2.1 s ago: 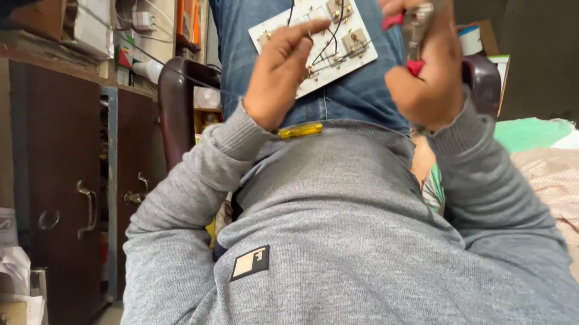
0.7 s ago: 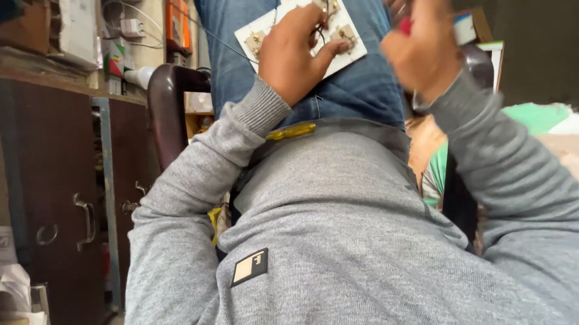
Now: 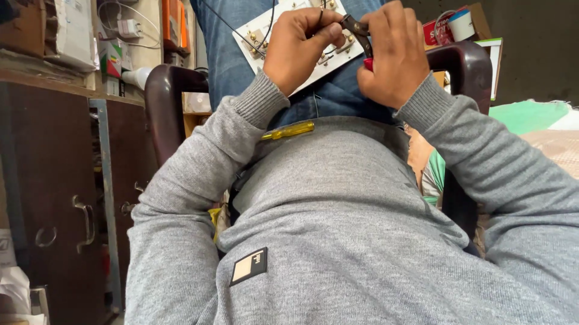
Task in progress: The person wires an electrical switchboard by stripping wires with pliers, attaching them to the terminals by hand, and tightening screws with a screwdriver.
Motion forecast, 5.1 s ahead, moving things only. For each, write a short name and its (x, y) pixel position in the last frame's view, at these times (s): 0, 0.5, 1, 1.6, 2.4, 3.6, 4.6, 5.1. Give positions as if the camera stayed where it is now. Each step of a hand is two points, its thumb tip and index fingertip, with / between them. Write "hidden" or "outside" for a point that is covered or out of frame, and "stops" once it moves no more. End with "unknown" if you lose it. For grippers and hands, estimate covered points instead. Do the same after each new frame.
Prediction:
red-handled wire stripper pliers: (365, 40) (365, 37) (366, 40) (360, 82) (346, 99) stops
black wire: (322, 20) (320, 19) (328, 31) (296, 39) (343, 37) (279, 40) (310, 33) (313, 37)
left hand: (337, 28)/(346, 24) (337, 29)/(342, 27) (350, 39)/(338, 28) (326, 30)/(299, 29) (356, 36)/(344, 29) (266, 39)/(267, 36) (299, 31)/(295, 18) (303, 52)/(297, 29)
right hand: (372, 64)/(370, 28) (380, 54)/(375, 25) (377, 57)/(380, 38) (359, 101)/(356, 69) outside (282, 46)/(289, 37) (318, 36)/(318, 31) (323, 35)/(325, 34)

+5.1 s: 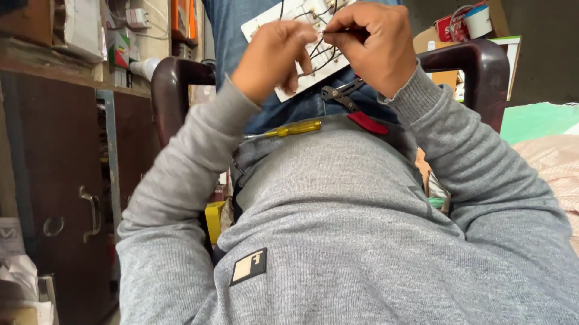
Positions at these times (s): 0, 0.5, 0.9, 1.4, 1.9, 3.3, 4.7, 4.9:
white electrical switchboard: (304, 43) (304, 43) (304, 43) (304, 43) (314, 33) (323, 31) (320, 33) (315, 34)
black wire: (323, 33) (319, 20) (345, 27) (365, 28) (355, 35) stops
left hand: (312, 48)/(307, 25) (302, 18)/(305, 50) (347, 14)/(339, 26) (344, 37)/(335, 37) (339, 40)/(340, 41) (351, 49)/(349, 42) (354, 44)/(355, 12) (351, 46)/(357, 3)
right hand: (332, 32)/(335, 30) (329, 39)/(327, 27) (360, 16)/(358, 19) (372, 28)/(372, 24) (363, 35)/(365, 30) (363, 32)/(360, 33) (367, 33)/(367, 31) (367, 30)/(376, 29)

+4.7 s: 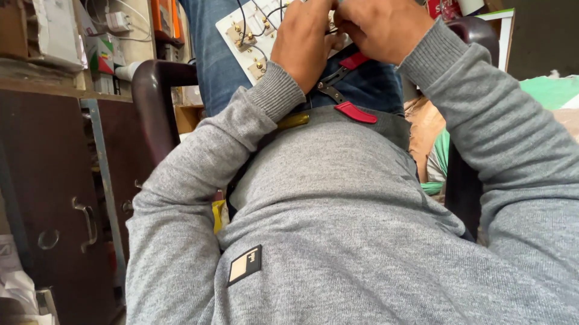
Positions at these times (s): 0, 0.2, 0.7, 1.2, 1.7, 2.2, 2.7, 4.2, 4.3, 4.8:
yellow screwdriver: (289, 122) (289, 122) (280, 126) (330, 110) (363, 17) (360, 19) (358, 20) (344, 26) stops
left hand: (333, 37)/(331, 4) (331, 38)/outside (344, 33)/(335, 20) (336, 35)/(337, 13) (339, 34)/(335, 27) (338, 34)/(335, 27) (337, 35)/(335, 27) (322, 46)/(319, 38) stops
right hand: (346, 24)/(345, 22) (346, 21)/(355, 19) (301, 130)/(293, 117) (369, 95)/(342, 92) (378, 16)/(377, 1) (375, 17)/(373, 4) (372, 21)/(366, 6) (343, 24)/(335, 8) (342, 24)/(334, 10) (347, 23)/(342, 15)

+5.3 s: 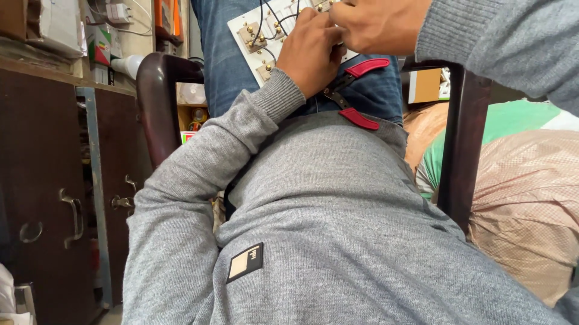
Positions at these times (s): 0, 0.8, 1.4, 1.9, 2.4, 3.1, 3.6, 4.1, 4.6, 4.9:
white electrical switchboard: (293, 37) (301, 36) (301, 36) (301, 36) (310, 42) (319, 47) (341, 44) stops
red-handled wire stripper pliers: (351, 93) (351, 93) (353, 89) (364, 87) (428, 21) (405, 32) (395, 19) (459, 5) (431, 3) (422, 16)
yellow screwdriver: (352, 49) (330, 90) (311, 122) stops
black wire: hidden (315, 18) (317, 17) (330, 16) (339, 16) (354, 36) (355, 40) (355, 46) (362, 58) (359, 62)
left hand: (339, 45)/(342, 38) (287, 17)/(318, 2) (288, 29)/(282, 31) unknown
right hand: (369, 36)/(371, 25) (340, 93)/(338, 84) (354, 112)/(350, 63) (364, 128)/(356, 68) (423, 44)/(404, 15) (409, 58)/(393, 17) (406, 41)/(385, 8) (463, 11)/outside (445, 40)/(429, 20) (432, 47)/(407, 22)

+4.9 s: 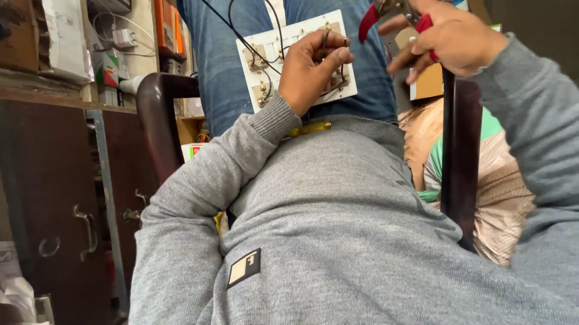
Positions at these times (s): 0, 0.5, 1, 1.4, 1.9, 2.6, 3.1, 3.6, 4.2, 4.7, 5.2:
red-handled wire stripper pliers: (396, 16) (388, 38) (373, 50) (371, 47) (358, 26) (348, 104) stops
black wire: (343, 65) (343, 60) (344, 67) (343, 64) (333, 24) (322, 34) (316, 26) (317, 13) (325, 8) (325, 11) (327, 14)
left hand: (345, 48)/(346, 43) (344, 49)/(346, 45) (348, 55)/(350, 53) (347, 48)/(346, 47) (331, 16)/(333, 12) (320, 26)/(309, 20) (309, 16)/(302, 21) (310, 10)/(308, 7) outside/(310, 1) (319, 6)/(315, 5) (316, 7)/outside
right hand: (411, 45)/(385, 23) (398, 50)/(382, 25) (393, 57)/(375, 38) (389, 56)/(377, 36) (364, 51)/(357, 25) (332, 44)/(332, 41) (318, 29)/(324, 28) (317, 19)/(327, 18) (328, 10)/(334, 15) (329, 12)/(334, 15) (334, 13)/(340, 19)

